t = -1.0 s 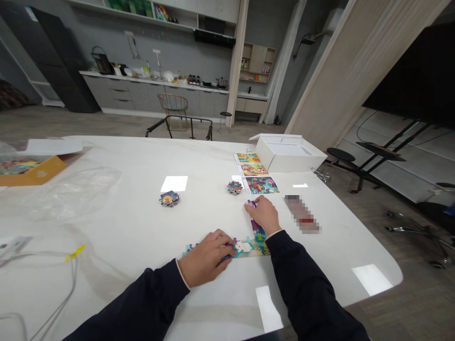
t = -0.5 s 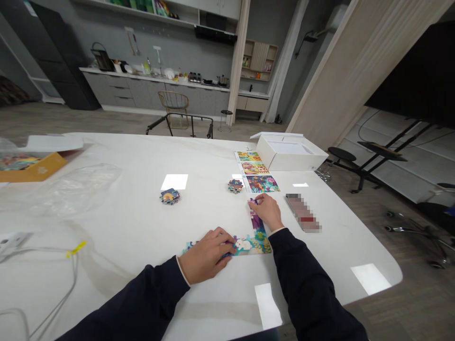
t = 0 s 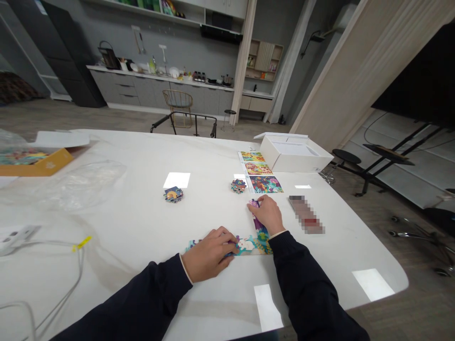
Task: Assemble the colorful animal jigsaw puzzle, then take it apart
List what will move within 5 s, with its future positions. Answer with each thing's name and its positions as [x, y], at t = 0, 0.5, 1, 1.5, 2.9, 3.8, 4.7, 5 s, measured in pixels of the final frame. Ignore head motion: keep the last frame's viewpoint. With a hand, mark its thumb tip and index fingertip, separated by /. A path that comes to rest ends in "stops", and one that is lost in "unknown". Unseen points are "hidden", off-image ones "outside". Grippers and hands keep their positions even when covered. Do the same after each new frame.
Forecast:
right hand: [251, 204]/[259, 201] [253, 202]/[260, 199] [255, 201]/[260, 201] [251, 206]/[259, 206] [253, 208]/[261, 209] [254, 208]/[261, 211] [259, 206]/[260, 207] [260, 208]/[259, 209]

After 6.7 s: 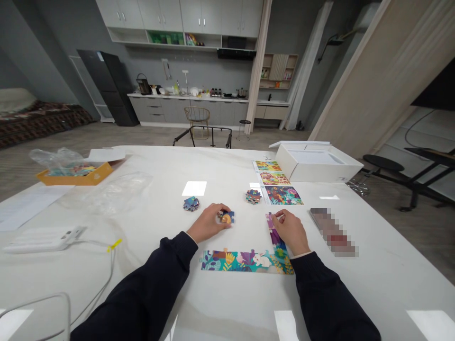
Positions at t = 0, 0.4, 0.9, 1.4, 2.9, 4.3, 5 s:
blue and teal puzzle piece: [191, 203] [191, 203] [191, 203] [191, 201] [221, 224] [219, 210] [218, 211]
left hand: [229, 225]/[230, 212] [232, 219]/[231, 209] [203, 205]/[202, 196] [192, 205]/[190, 197] [223, 231]/[223, 218] [218, 215]/[222, 214] [219, 215]/[220, 209]

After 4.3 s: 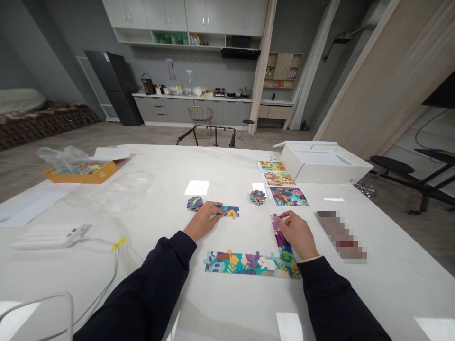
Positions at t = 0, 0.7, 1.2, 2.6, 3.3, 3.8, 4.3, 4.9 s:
blue and teal puzzle piece: [223, 210] [222, 211] [242, 216] [245, 213] [240, 216] stops
blue puzzle piece with yellow streak: [195, 203] [195, 203] [195, 203] [195, 203] [195, 203] [226, 210] [251, 216] [251, 216]
left hand: [221, 215]/[225, 214] [223, 215]/[224, 209] [243, 224]/[243, 213] [235, 224]/[240, 219] [196, 206]/[195, 201] [225, 214]/[225, 205] [251, 226]/[251, 214] [247, 223]/[250, 214]

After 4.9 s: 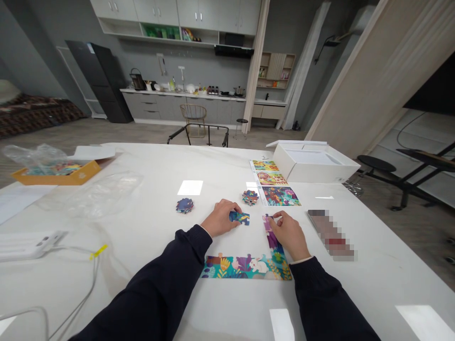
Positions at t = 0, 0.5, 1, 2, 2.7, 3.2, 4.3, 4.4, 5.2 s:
dark blue corner puzzle piece: [184, 205] [184, 205] [184, 205] [184, 205] [184, 205] [184, 205] [184, 205] [185, 205] [238, 235]
left hand: [239, 225]/[241, 215] [243, 227]/[249, 223] [243, 227]/[251, 222] [243, 228]/[247, 216] [236, 223]/[239, 219] [225, 216]/[227, 206] [188, 210]/[183, 200] [188, 210]/[184, 201] [240, 253]/[242, 230]
right hand: [271, 219]/[274, 220] [271, 219]/[274, 220] [271, 219]/[274, 220] [271, 219]/[274, 220] [271, 219]/[274, 220] [270, 219]/[274, 220] [270, 218]/[274, 221] [270, 218]/[274, 221] [233, 235]/[240, 237]

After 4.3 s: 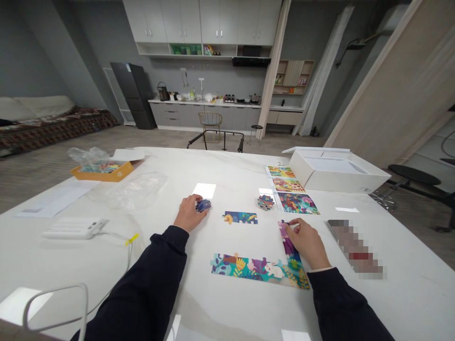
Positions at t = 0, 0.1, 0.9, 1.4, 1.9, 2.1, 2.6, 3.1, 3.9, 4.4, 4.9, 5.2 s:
dark blue corner puzzle piece: [203, 205] [204, 205] [255, 236] [252, 236] [250, 234] [222, 213] [214, 215] [213, 216] [213, 217] [210, 216] stops
left hand: [206, 210]/[203, 200] [206, 210]/[203, 201] [257, 253]/[259, 231] [253, 246]/[251, 233] [247, 243]/[246, 234] [221, 223]/[222, 214] [209, 221]/[215, 211] [206, 221]/[212, 211] [211, 222]/[217, 214] [207, 219]/[212, 211] [200, 205]/[197, 200] [200, 203]/[195, 200]
right hand: [286, 224]/[290, 227] [286, 224]/[290, 227] [251, 234]/[257, 238] [253, 232]/[258, 237] [253, 235]/[258, 239] [264, 226]/[265, 231] [275, 220]/[277, 226] stops

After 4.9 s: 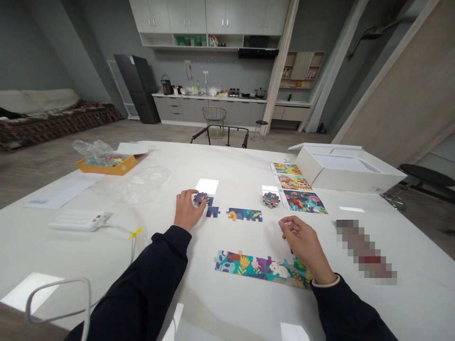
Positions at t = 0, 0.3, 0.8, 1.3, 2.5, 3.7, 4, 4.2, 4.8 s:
dark blue puzzle piece with orange spot: [200, 199] [201, 199] [200, 197] [211, 224] stops
dark puzzle piece with red animal: hidden hidden hidden [201, 199] [201, 199] [198, 197] [209, 229] [209, 234] [209, 234]
left hand: [204, 201]/[201, 196] [204, 199]/[198, 196] [202, 200]/[196, 194] [210, 228]/[211, 217] [208, 227]/[212, 226] [204, 200]/[199, 192] [206, 239]/[213, 218] [203, 243]/[213, 231] [206, 243]/[213, 238]

